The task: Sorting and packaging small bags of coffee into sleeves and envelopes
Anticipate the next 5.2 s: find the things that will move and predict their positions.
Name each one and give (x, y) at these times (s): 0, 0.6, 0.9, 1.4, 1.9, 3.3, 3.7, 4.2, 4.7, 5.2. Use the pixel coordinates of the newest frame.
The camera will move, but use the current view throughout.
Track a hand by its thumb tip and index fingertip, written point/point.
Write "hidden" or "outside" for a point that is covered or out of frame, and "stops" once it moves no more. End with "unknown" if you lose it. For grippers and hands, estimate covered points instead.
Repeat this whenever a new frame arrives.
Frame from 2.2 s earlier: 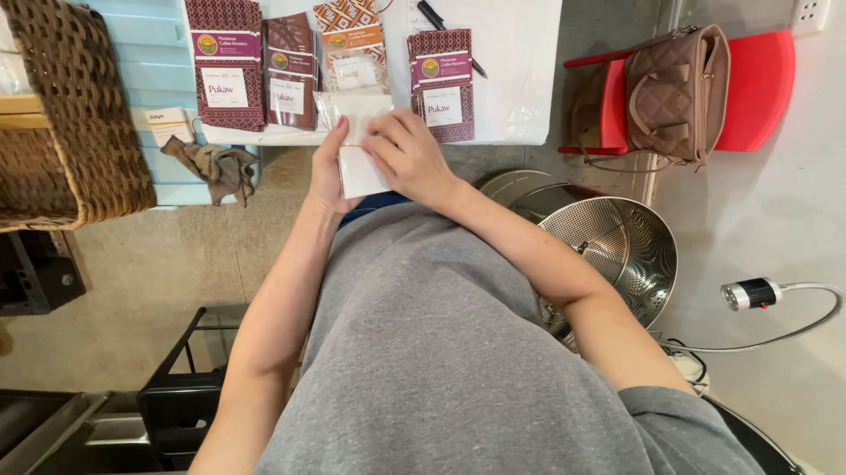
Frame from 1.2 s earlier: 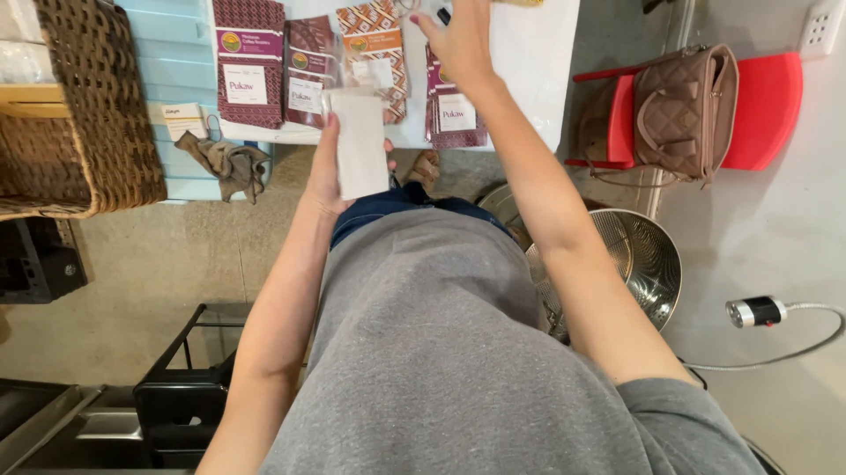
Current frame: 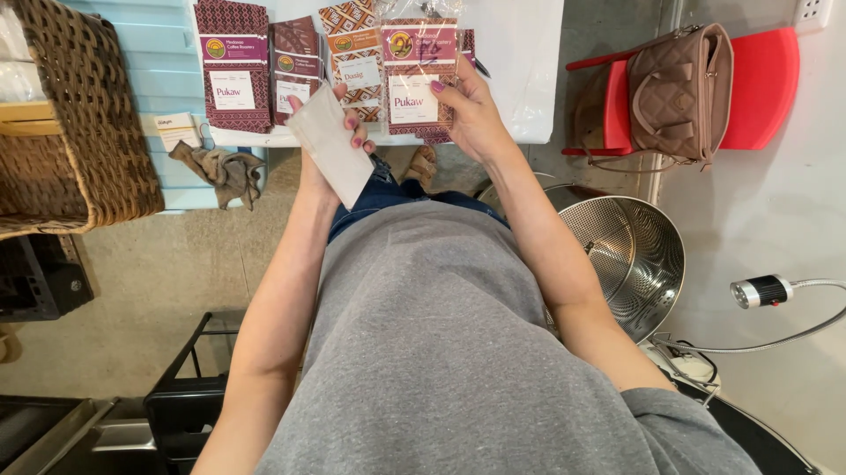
small stack of purple Pukaw packets: (420, 77) (419, 100) (411, 135) (413, 170) (429, 180) (520, 102) (515, 94) (480, 108) (423, 149) (412, 148)
large stack of purple Pukaw packets with white backs: (330, 145) (364, 176) (347, 192) (345, 209) (356, 217) (331, 153) (317, 81) (354, 53) stops
small clear plastic sleeve: (422, 59) (432, 80) (428, 121) (432, 167) (440, 179) (338, 68) (298, 51) (310, 51) (298, 66) (298, 66)
clear plastic sleeve with marker writing: (328, 140) (364, 176) (349, 195) (347, 212) (358, 220) (330, 153) (316, 77) (355, 47) stops
left hand: (290, 101)/(345, 93) (377, 121)/(389, 127) (371, 138)/(379, 152) (371, 155)/(380, 169) (382, 164)/(397, 166) (303, 101)/(311, 107) (288, 36)/(273, 46) (316, 39)/(284, 6) (416, 123)/(452, 145) (408, 138)/(434, 143)
right hand: (431, 86)/(428, 55) (427, 104)/(467, 59) (468, 96)/(467, 108) (458, 158)/(455, 143) (457, 178)/(467, 179) (550, 100)/(548, 101) (545, 92)/(545, 96) (512, 89)/(508, 96) (438, 120)/(432, 117) (431, 112)/(432, 98)

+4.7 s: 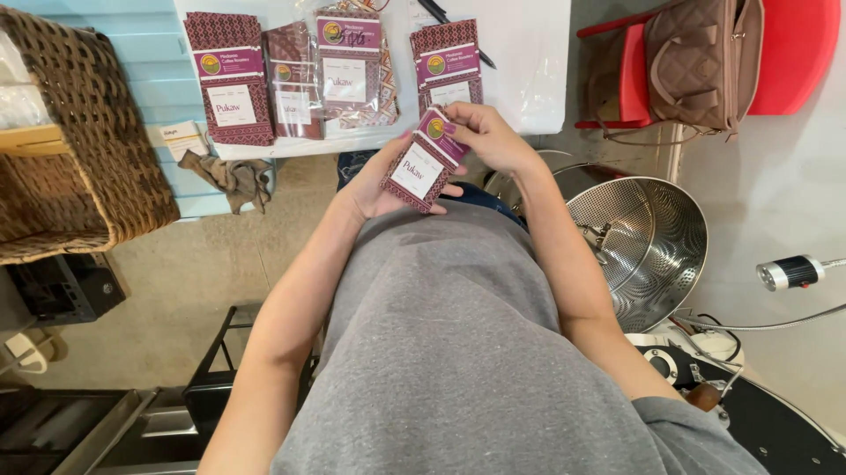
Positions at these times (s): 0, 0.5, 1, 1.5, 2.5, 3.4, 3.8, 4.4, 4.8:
small stack of purple Pukaw packets: (426, 161) (414, 159) (363, 126) (376, 115) (360, 138) (361, 134) (362, 135) (378, 124) (375, 114)
single purple Pukaw packet: (448, 66) (448, 66) (448, 66) (458, 84) (352, 94) (350, 89) (352, 91) hidden hidden
left hand: (415, 136)/(455, 155) (409, 151)/(437, 152) (358, 128)/(390, 122) (378, 125)/(395, 109) (366, 159)/(366, 134) (369, 154)/(368, 130) (369, 155)/(368, 130) (376, 145)/(373, 119) (374, 133)/(375, 108)
right hand: (439, 128)/(432, 127) (431, 119)/(432, 104) (440, 101)/(485, 43) (481, 84)/(487, 75) (458, 110)/(461, 31) (453, 114)/(460, 41) (456, 109)/(461, 43) (408, 97)/(422, 64) (417, 103)/(421, 85)

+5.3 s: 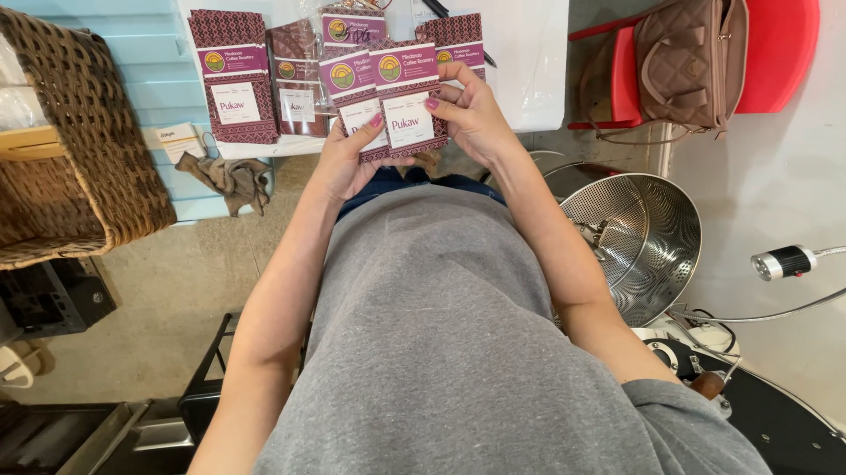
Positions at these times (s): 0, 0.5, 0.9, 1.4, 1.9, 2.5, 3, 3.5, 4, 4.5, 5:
small stack of purple Pukaw packets: (386, 106) (428, 120) (512, 84) (521, 92) (515, 85) (516, 93) stops
large stack of purple Pukaw packets with white backs: (353, 40) (353, 40) (353, 40) (354, 62) (363, 69) (365, 76) (363, 76) (386, 17) (360, 115) (370, 113) (367, 112)
clear plastic sleeve with marker writing: (353, 36) (353, 36) (353, 36) (354, 54) (363, 60) (361, 66) (361, 67) (375, 17) (354, 108) (365, 104) (362, 104)
left hand: (381, 120)/(383, 99) (386, 113)/(382, 105) (374, 89)/(305, 50) (357, 87)/(321, 73) (322, 89)/(307, 82) (328, 95)/(307, 77) (324, 93)/(303, 78) (307, 90)/(270, 61) (341, 91)/(380, 76) (357, 84)/(398, 76) (354, 94)/(398, 77)
right hand: (425, 104)/(431, 78) (440, 115)/(439, 91) (520, 83)/(525, 67) (530, 89)/(552, 68) (515, 74)/(542, 42) (367, 100)/(378, 24) (364, 72)/(377, 37) (411, 23)/(416, 19) (384, 161)/(389, 136) (392, 151)/(396, 111) (409, 130)/(414, 110)

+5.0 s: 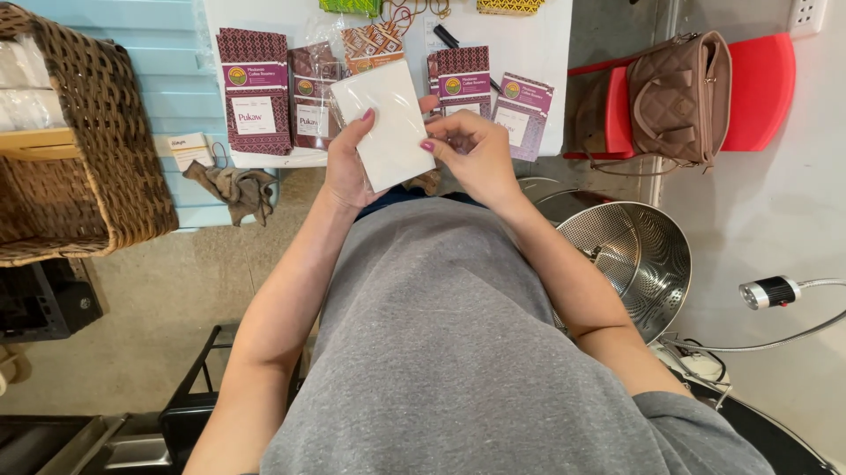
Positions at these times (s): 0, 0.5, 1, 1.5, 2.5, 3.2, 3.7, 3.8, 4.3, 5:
large stack of purple Pukaw packets with white backs: (383, 124) (366, 114) (372, 112) (378, 120) (360, 102) (394, 117) (400, 118) (403, 107) (457, 90) (498, 75)
clear plastic sleeve with marker writing: (379, 116) (369, 117) (370, 113) (378, 120) (373, 110) (388, 106) (390, 102) (381, 88) (367, 93) (338, 84)
left hand: (374, 106)/(414, 93) (350, 92)/(392, 82) (366, 90)/(406, 87) (372, 88)/(409, 100) (320, 63)/(326, 41) (333, 63)/(369, 64) (345, 69)/(380, 75) (350, 73)/(384, 79) (340, 98)/(338, 104) (332, 124)/(318, 126)
right hand: (421, 142)/(427, 125) (424, 161)/(425, 167) (410, 174)/(420, 135) (409, 153)/(404, 156) (448, 175)/(433, 155) (426, 150)/(430, 150) (422, 141)/(431, 136) (432, 129)/(439, 119) (488, 93)/(488, 94) (529, 78)/(523, 76)

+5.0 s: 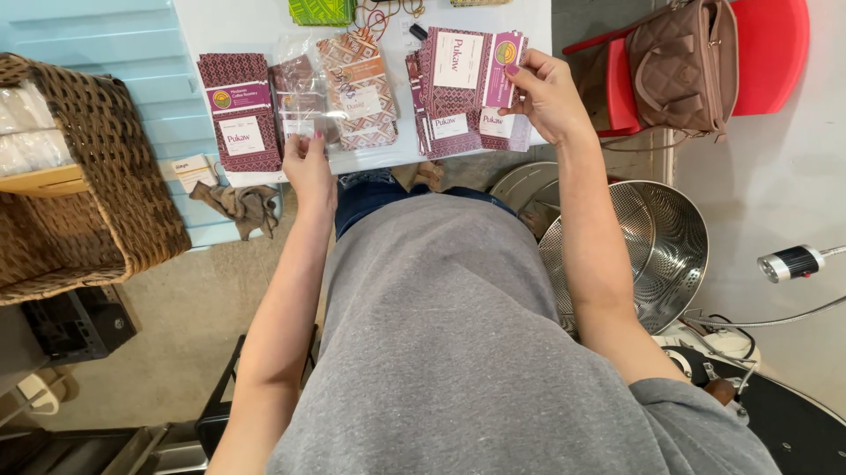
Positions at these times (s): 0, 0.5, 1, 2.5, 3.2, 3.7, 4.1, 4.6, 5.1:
large stack of purple Pukaw packets with white backs: (473, 69) (429, 154) (409, 133) (399, 127) (417, 133) (421, 138) (412, 131) stops
left hand: (318, 135)/(305, 137) (390, 121)/(462, 134) (412, 139)/(424, 124) (416, 148)/(417, 122) (426, 150)/(420, 121) (417, 152)/(430, 127) (393, 139)/(414, 123) (417, 144)/(411, 117) (419, 142)/(405, 108)
right hand: (504, 68)/(499, 66) (451, 111)/(444, 118) (430, 133)/(446, 114) (507, 82)/(520, 55) (453, 115)/(450, 98) (451, 116)/(445, 101) (468, 113)/(502, 46) (444, 114)/(454, 115) (455, 105)/(455, 111)

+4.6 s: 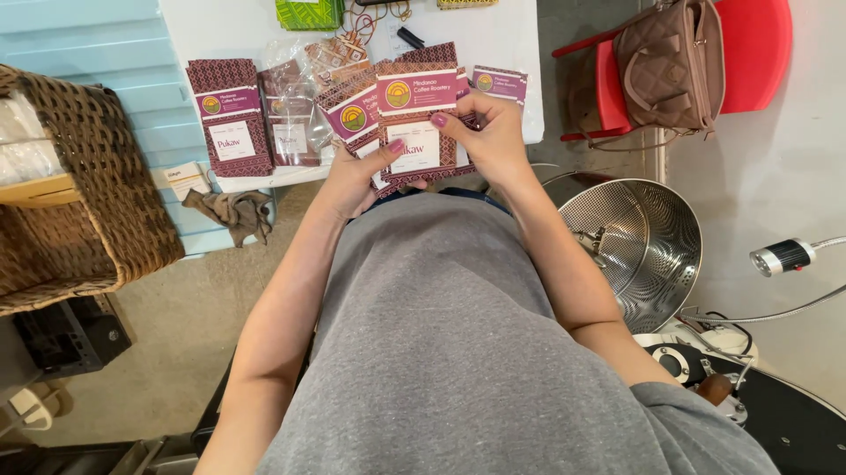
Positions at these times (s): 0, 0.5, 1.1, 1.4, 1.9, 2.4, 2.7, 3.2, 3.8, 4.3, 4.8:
large stack of purple Pukaw packets with white backs: (400, 128) (396, 127) (390, 121) (365, 113) (391, 115) (358, 108) (370, 108) (391, 115) (364, 119) (386, 125) (396, 126)
left hand: (404, 145)/(398, 118) (405, 143)/(391, 110) (384, 142)/(378, 114) (370, 137)/(364, 110) (390, 138)/(384, 111) (366, 123)/(352, 99) (384, 128)/(371, 104) (386, 121)/(377, 100) (378, 126)/(388, 106) (394, 142)/(390, 119) (397, 138)/(387, 107)
right hand: (430, 115)/(441, 116) (441, 106)/(441, 112) (459, 107)/(459, 102) (483, 95)/(507, 63) (432, 116)/(437, 110) (462, 97)/(482, 82) (459, 106)/(454, 72) (421, 113)/(434, 117) (447, 99)/(450, 86) (461, 102)/(461, 57) (431, 120)/(442, 118)

